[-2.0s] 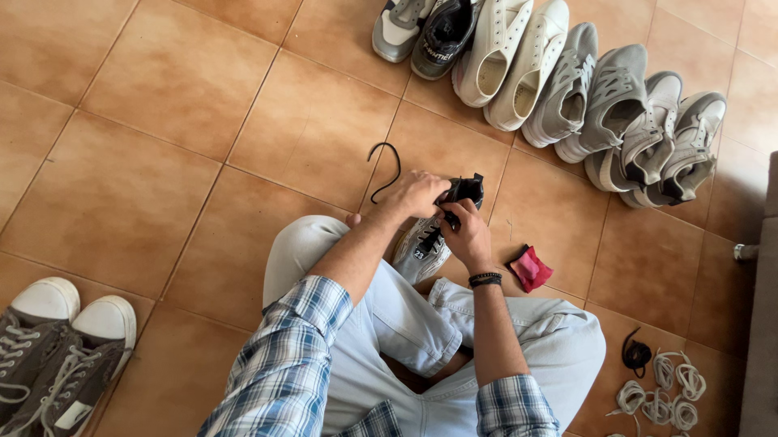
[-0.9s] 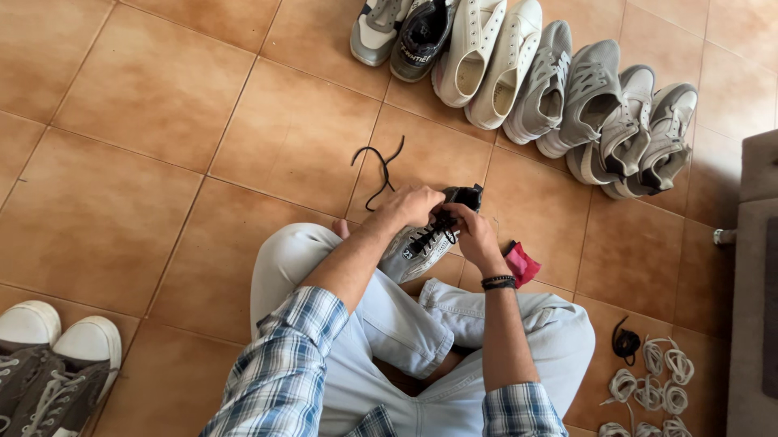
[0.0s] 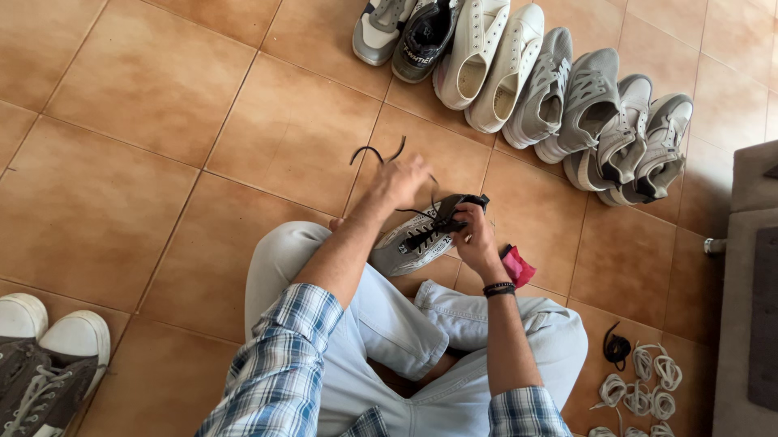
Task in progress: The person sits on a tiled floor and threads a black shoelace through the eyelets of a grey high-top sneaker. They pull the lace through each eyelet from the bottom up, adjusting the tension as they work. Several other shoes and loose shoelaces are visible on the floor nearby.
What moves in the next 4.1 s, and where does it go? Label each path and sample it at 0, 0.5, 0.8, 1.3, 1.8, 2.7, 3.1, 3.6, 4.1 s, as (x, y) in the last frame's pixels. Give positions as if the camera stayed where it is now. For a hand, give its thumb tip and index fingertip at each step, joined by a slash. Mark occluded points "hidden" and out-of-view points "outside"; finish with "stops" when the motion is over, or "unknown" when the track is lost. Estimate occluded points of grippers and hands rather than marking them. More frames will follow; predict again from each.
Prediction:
grey and black high-top sneaker: (425, 235) (429, 235) (444, 230) (455, 237) (467, 245) (548, 324) stops
black shoelace: (427, 221) (430, 234) (433, 217) (430, 235) (430, 235) (426, 229) (452, 259) (380, 247) (412, 236)
left hand: (409, 190)/(422, 177) (437, 212)/(436, 206) (411, 198)/(422, 187) (447, 217)/(445, 207) (431, 218)/(427, 208) (407, 216)/(400, 227) (429, 241)/(434, 255) (412, 206)/(422, 198) (404, 223)/(387, 235)
right hand: (453, 234)/(458, 205) (447, 232)/(455, 214) (451, 228)/(461, 199) (452, 227)/(449, 212) (450, 221)/(440, 219) (453, 260)/(451, 255) (424, 251)/(435, 232) (375, 248)/(373, 249) (406, 239)/(409, 240)

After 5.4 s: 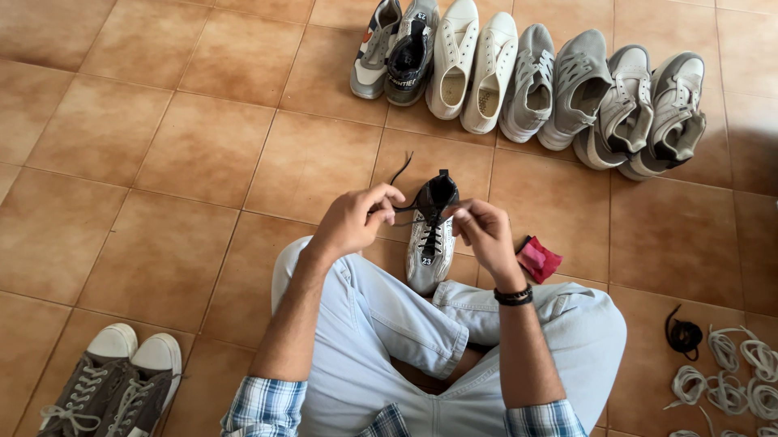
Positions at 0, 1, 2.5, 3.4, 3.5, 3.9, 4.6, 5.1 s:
black shoelace: (425, 212) (428, 231) (433, 244) (434, 244) (433, 243) (432, 241) (432, 246) (429, 252)
left hand: (389, 211)/(399, 200) (424, 237)/(426, 212) (427, 229)/(427, 225) (425, 236)/(427, 227) stops
right hand: (457, 210)/(447, 213) (441, 231)/(441, 227) (442, 241)/(456, 234) (439, 239)/(456, 233) (440, 239)/(455, 233) (438, 238)/(453, 234) (437, 242)/(441, 233) (434, 249)/(436, 247)

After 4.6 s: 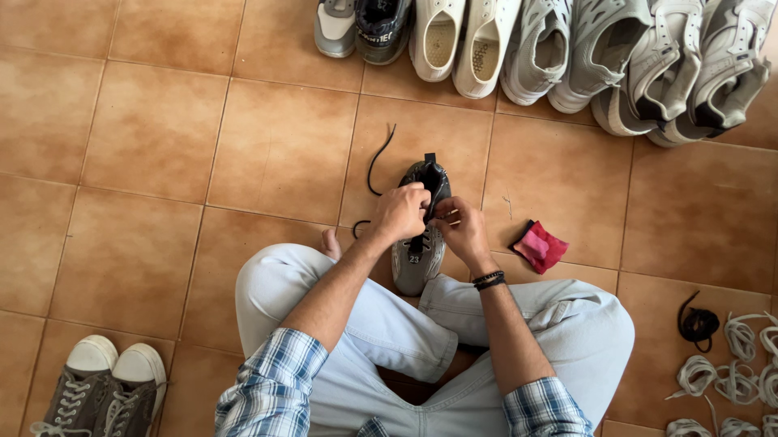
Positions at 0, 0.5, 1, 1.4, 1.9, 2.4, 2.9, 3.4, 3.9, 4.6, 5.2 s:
black shoelace: (429, 223) (428, 225) (428, 225) (428, 225) (431, 223) (433, 221) (438, 216) (444, 221) (433, 218) (456, 215) (443, 221)
left hand: (422, 213)/(420, 210) (420, 212)/(420, 210) (422, 216)/(420, 212) (419, 214)/(419, 211) (421, 214)/(421, 211) (428, 210)/(423, 211) (432, 209)/(425, 205) (439, 196)/(429, 199) (432, 208)/(425, 201) (431, 185)/(423, 189) (435, 207)/(427, 202)
right hand: (435, 220)/(439, 208) (433, 223)/(436, 220) (432, 223)/(437, 221) (433, 222)/(437, 219) (442, 221)/(439, 216) (440, 219)/(440, 213) (456, 215)/(455, 212) (502, 213)/(493, 201) (437, 219)/(442, 216) (514, 209)/(517, 203) (452, 228)/(463, 227)

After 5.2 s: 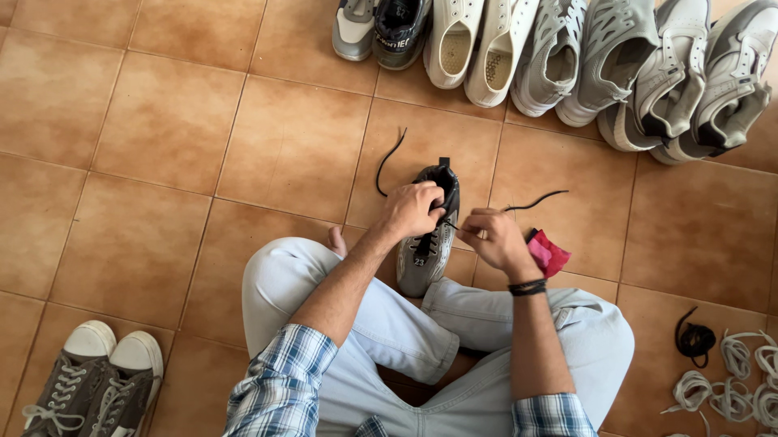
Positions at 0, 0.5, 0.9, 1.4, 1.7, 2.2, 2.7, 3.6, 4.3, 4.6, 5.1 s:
grey and black high-top sneaker: (427, 234) (426, 235) (428, 233) (432, 231) (436, 225) (437, 223) (436, 222) (434, 227) (442, 229) (447, 226) (455, 228)
black shoelace: (451, 226) (431, 229) (431, 229) (431, 229) (440, 220) (445, 212) (425, 225) stops
left hand: (442, 212)/(434, 207) (427, 216)/(433, 212) (427, 213)/(431, 212) (421, 200)/(437, 197) (429, 211)/(428, 197) (428, 205)/(420, 202) (427, 169)/(432, 158) (468, 167)/(474, 165) (476, 162)/(483, 164) (474, 162)/(471, 155) (468, 199)/(473, 192)
right hand: (459, 233)/(469, 233) (441, 228)/(447, 192) (443, 227)/(447, 211) (445, 219)/(453, 200) (457, 212)/(471, 200) (464, 207)/(471, 211) (448, 186)/(445, 182) (451, 215)/(447, 212) (454, 209)/(454, 192) (486, 198)/(478, 180) (495, 196)/(486, 189)

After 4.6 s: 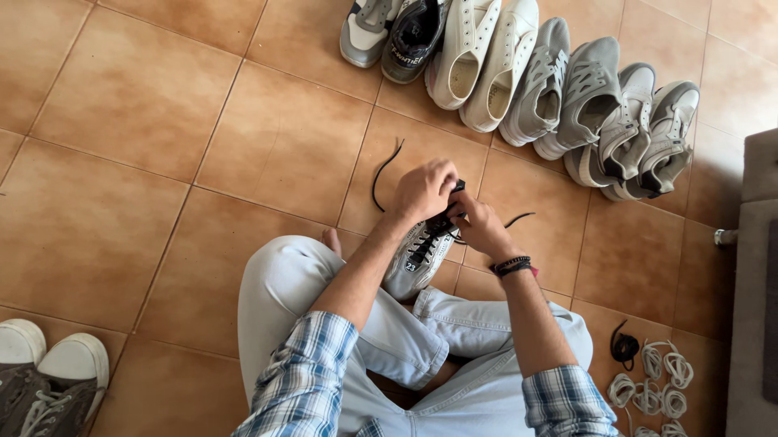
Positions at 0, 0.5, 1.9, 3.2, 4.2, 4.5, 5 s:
black shoelace: (429, 240) (429, 240) (429, 240) (441, 227) (623, 393) outside outside
left hand: (451, 186)/(449, 180) (439, 220)/(442, 214) (458, 203)/(462, 188) (408, 204)/(403, 205) (512, 288)/(521, 286) (543, 313)/(547, 310) (552, 313)/(558, 252)
right hand: (457, 220)/(453, 203) (464, 219)/(456, 211) (447, 232)/(451, 225) (446, 221)/(449, 224) (566, 284)/(535, 274) (575, 295)/(549, 280) (550, 298)/(564, 291)

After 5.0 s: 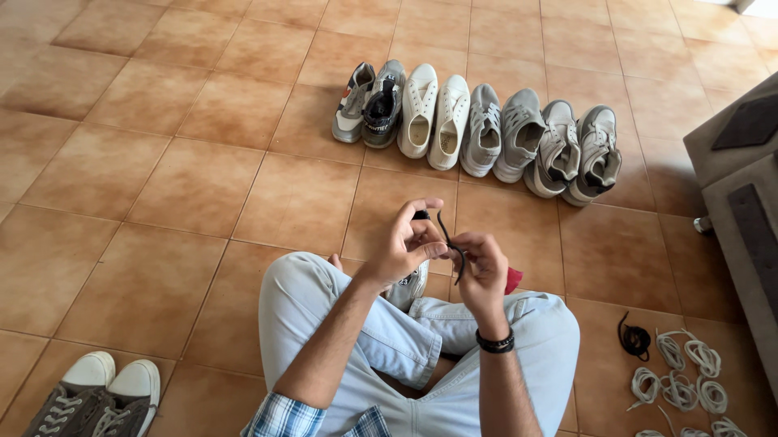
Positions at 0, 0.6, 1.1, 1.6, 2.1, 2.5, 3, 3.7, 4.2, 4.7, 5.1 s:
grey and black high-top sneaker: (408, 279) (408, 279) (408, 279) (408, 279) (408, 279) (408, 279) (408, 279) (408, 279) (391, 260) (389, 268) (390, 268)
black shoelace: (452, 246) (439, 250) (432, 234) (424, 236) (430, 242) (441, 240) (403, 242) (392, 257) stops
left hand: (443, 246)/(440, 210) (436, 253)/(433, 254) (425, 232)/(414, 231) (422, 239)/(412, 238) (425, 240)/(414, 240) (431, 230)/(425, 236) (284, 225)/(282, 219) (375, 248)/(374, 242) (388, 249)/(397, 223) (385, 248)/(384, 240) (390, 243)/(389, 241)
right hand: (456, 249)/(458, 237) (442, 251)/(443, 250) (429, 242)/(450, 235) (440, 249)/(428, 230) (431, 247)/(430, 242) (444, 238)/(450, 233) (540, 268)/(542, 265) (402, 258)/(407, 256) (407, 245)/(401, 226) (398, 246)/(402, 241) (396, 244)/(398, 233)

